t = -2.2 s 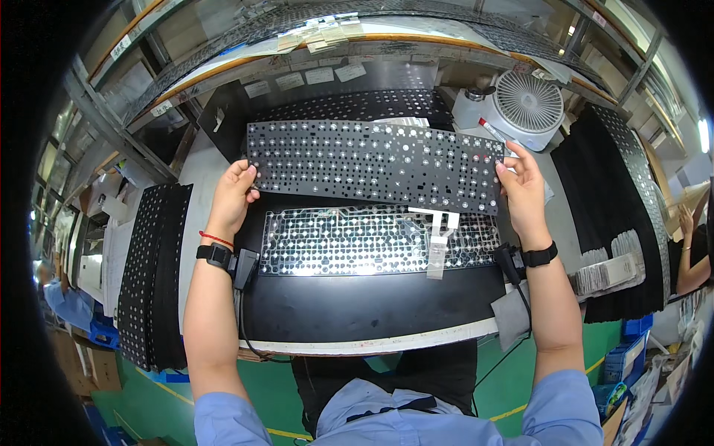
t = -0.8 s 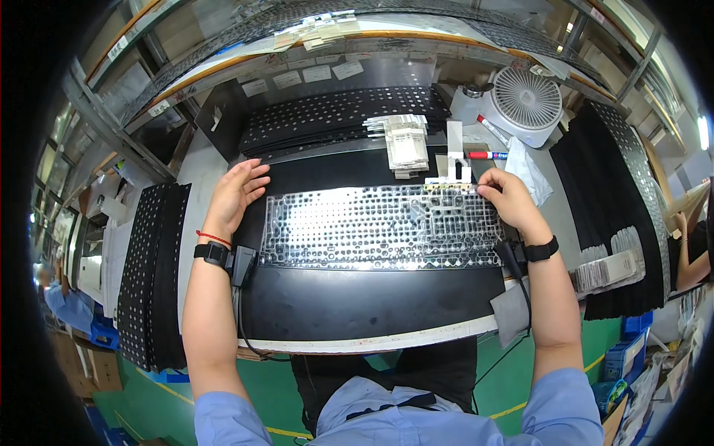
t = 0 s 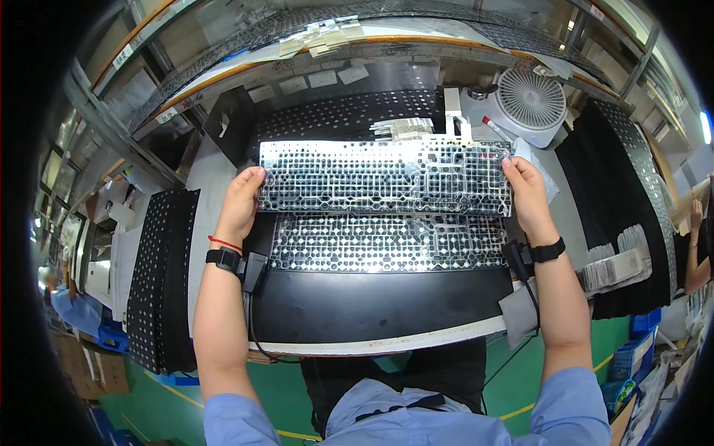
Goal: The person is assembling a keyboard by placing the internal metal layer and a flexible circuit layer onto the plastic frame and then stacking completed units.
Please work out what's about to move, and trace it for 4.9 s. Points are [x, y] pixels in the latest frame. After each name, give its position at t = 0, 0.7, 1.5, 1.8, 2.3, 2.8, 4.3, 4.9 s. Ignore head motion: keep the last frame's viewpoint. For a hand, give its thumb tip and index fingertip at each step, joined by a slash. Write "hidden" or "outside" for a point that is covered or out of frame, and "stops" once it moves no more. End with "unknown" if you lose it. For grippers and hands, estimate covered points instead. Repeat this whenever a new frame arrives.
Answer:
keyboard circuit sheet with black backing: [385, 176] [385, 165] [347, 113] [347, 113] [347, 113] [347, 113] hidden hidden
keyboard circuit sheet with black backing: [387, 243] [387, 243] [387, 243] [389, 236] [385, 198] [382, 170] [346, 115] [346, 115]
left hand: [261, 169]/[268, 174] [259, 167]/[267, 158] [246, 167]/[251, 160] [250, 168]/[258, 164] [271, 177]/[281, 181] [259, 169]/[267, 172] [235, 163]/[241, 157] [253, 167]/[263, 165]
right hand: [504, 161]/[497, 169] [508, 164]/[512, 140] [482, 223]/[482, 193] [482, 212]/[482, 201] [486, 186]/[487, 185] [502, 162]/[495, 170] [485, 192]/[489, 176] [482, 213]/[485, 206]

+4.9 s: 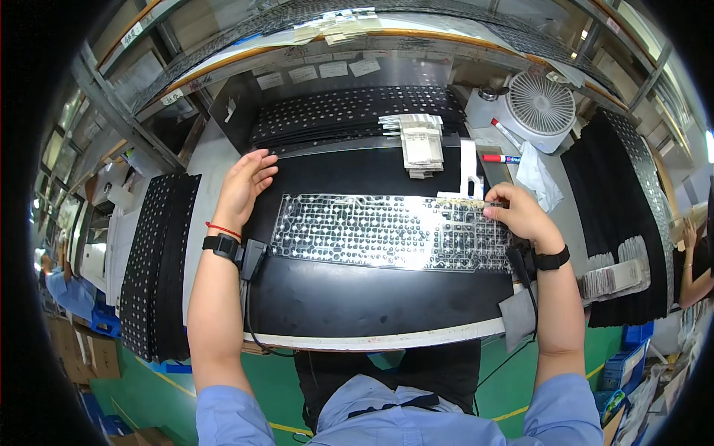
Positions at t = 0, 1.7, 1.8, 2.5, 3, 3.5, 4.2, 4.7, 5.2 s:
keyboard circuit sheet with black backing: [390, 231] [393, 164] [393, 164] [390, 197] [391, 191] [385, 187] [374, 166] [380, 165] [389, 168]
right hand: [486, 214]/[490, 207] [520, 162]/[513, 170] [521, 163]/[513, 170] [483, 194]/[483, 192] [499, 174]/[496, 179] [500, 236]/[506, 235] [493, 165]/[495, 149] [501, 166]/[496, 180] [523, 158]/[517, 153]

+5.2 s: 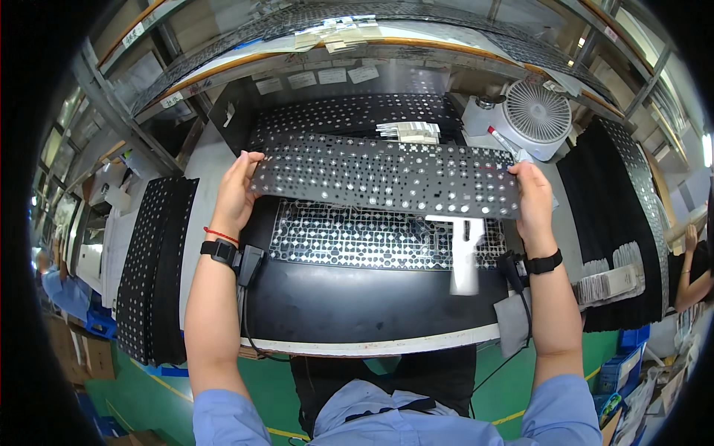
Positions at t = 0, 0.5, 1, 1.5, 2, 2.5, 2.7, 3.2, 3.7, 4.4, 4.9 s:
keyboard circuit sheet with black backing: [386, 176] [378, 159] [353, 112] [353, 112] [353, 112] [353, 112] [353, 112] [353, 112] [353, 112] hidden hidden
keyboard circuit sheet with black backing: [386, 240] [386, 240] [386, 240] [389, 218] [387, 209] [376, 171] [378, 170] [383, 152] [384, 174] [355, 114] [355, 114]
left hand: [250, 155]/[263, 153] [255, 162]/[259, 159] [250, 161]/[253, 155] [279, 179]/[286, 172] [266, 166]/[273, 172] [254, 161]/[264, 163] [253, 159]/[264, 161] [239, 153]/[250, 160] [258, 161]/[263, 159] [241, 157]/[245, 150] [252, 160]/[261, 157]
right hand: [519, 166]/[512, 161] [504, 173]/[506, 157] [482, 229]/[483, 203] [485, 198]/[486, 196] [485, 187]/[482, 186] [490, 176]/[483, 179] [492, 175]/[485, 179] [503, 168]/[495, 172] [497, 174]/[498, 160] [480, 198]/[480, 177] [483, 197]/[477, 193]

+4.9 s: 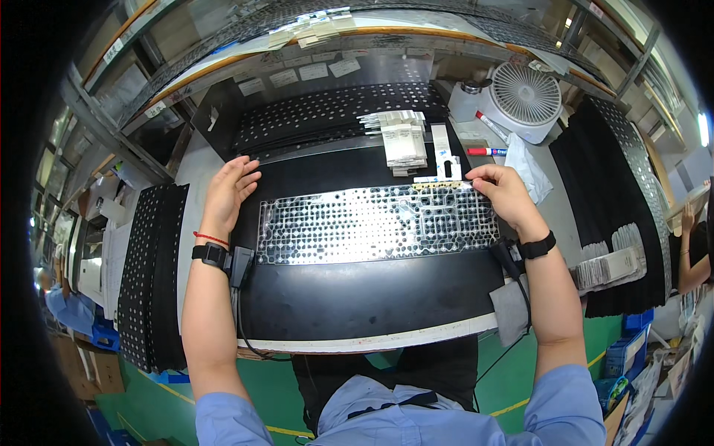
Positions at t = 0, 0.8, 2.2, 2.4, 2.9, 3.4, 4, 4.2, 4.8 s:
keyboard circuit sheet with black backing: [376, 223] [370, 172] [374, 185] [384, 173] [379, 177] [383, 171] [373, 166] [371, 150] [368, 153]
left hand: [239, 162]/[248, 158] [250, 164]/[256, 168] [348, 249]/[353, 243] [356, 313]/[360, 299] [337, 319]/[341, 313] [243, 157]/[255, 157] [239, 157]/[247, 164] [226, 153]/[240, 159] [246, 163]/[253, 158]
right hand: [474, 184]/[468, 179] [482, 165]/[478, 163] [466, 175]/[454, 164] [472, 168]/[464, 158] [474, 164]/[465, 156] [492, 155]/[484, 151] [497, 150]/[493, 166] [509, 149]/[497, 162] [495, 158]/[495, 147]

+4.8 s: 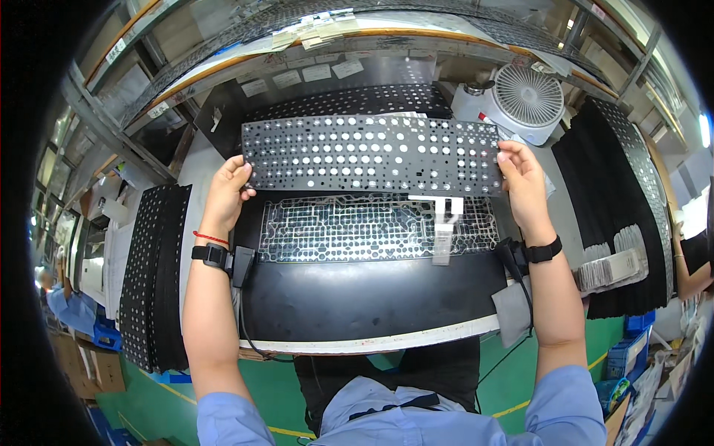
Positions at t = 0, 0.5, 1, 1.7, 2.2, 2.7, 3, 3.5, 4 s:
keyboard circuit sheet with black backing: [371, 155] [339, 105] [339, 105] [339, 105] [339, 105] [339, 105] [339, 105] hidden hidden
keyboard circuit sheet with black backing: [377, 229] [377, 229] [377, 199] [371, 165] [375, 148] [376, 156] [377, 159] [339, 105] [339, 105]
left hand: [249, 164]/[255, 159] [233, 157]/[241, 151] [254, 165]/[269, 169] [244, 158]/[256, 161] [236, 158]/[245, 165] [248, 160]/[257, 157] [250, 162]/[259, 161] [226, 150]/[235, 139] [380, 332]/[379, 269]
right hand: [498, 160]/[498, 149] [476, 217]/[480, 189] [482, 174]/[480, 172] [497, 156]/[488, 161] [509, 154]/[498, 158] [500, 157]/[499, 146] [502, 156]/[498, 145] [496, 151]/[492, 143] [494, 151]/[489, 143]

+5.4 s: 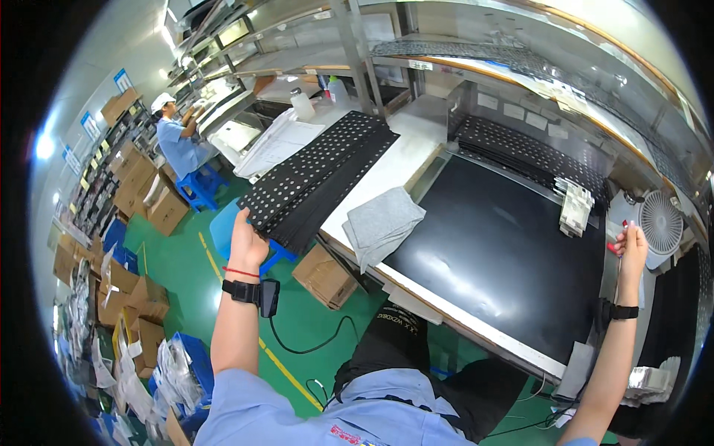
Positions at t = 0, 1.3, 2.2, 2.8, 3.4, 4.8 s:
stack of black perforated keyboard sheets: [318, 178] [299, 91] [501, 249] [542, 234] [539, 241] [527, 277]
left hand: [249, 208]/[264, 201] [228, 105]/[238, 96] [411, 220]/[422, 193] [465, 208]/[465, 168] [457, 161]/[472, 165] [450, 174]/[462, 194]
right hand: [633, 223]/[624, 233] [590, 276]/[575, 284] [598, 276]/[599, 264] [598, 290]/[620, 270] [605, 290]/[629, 265] [642, 302]/[623, 290]

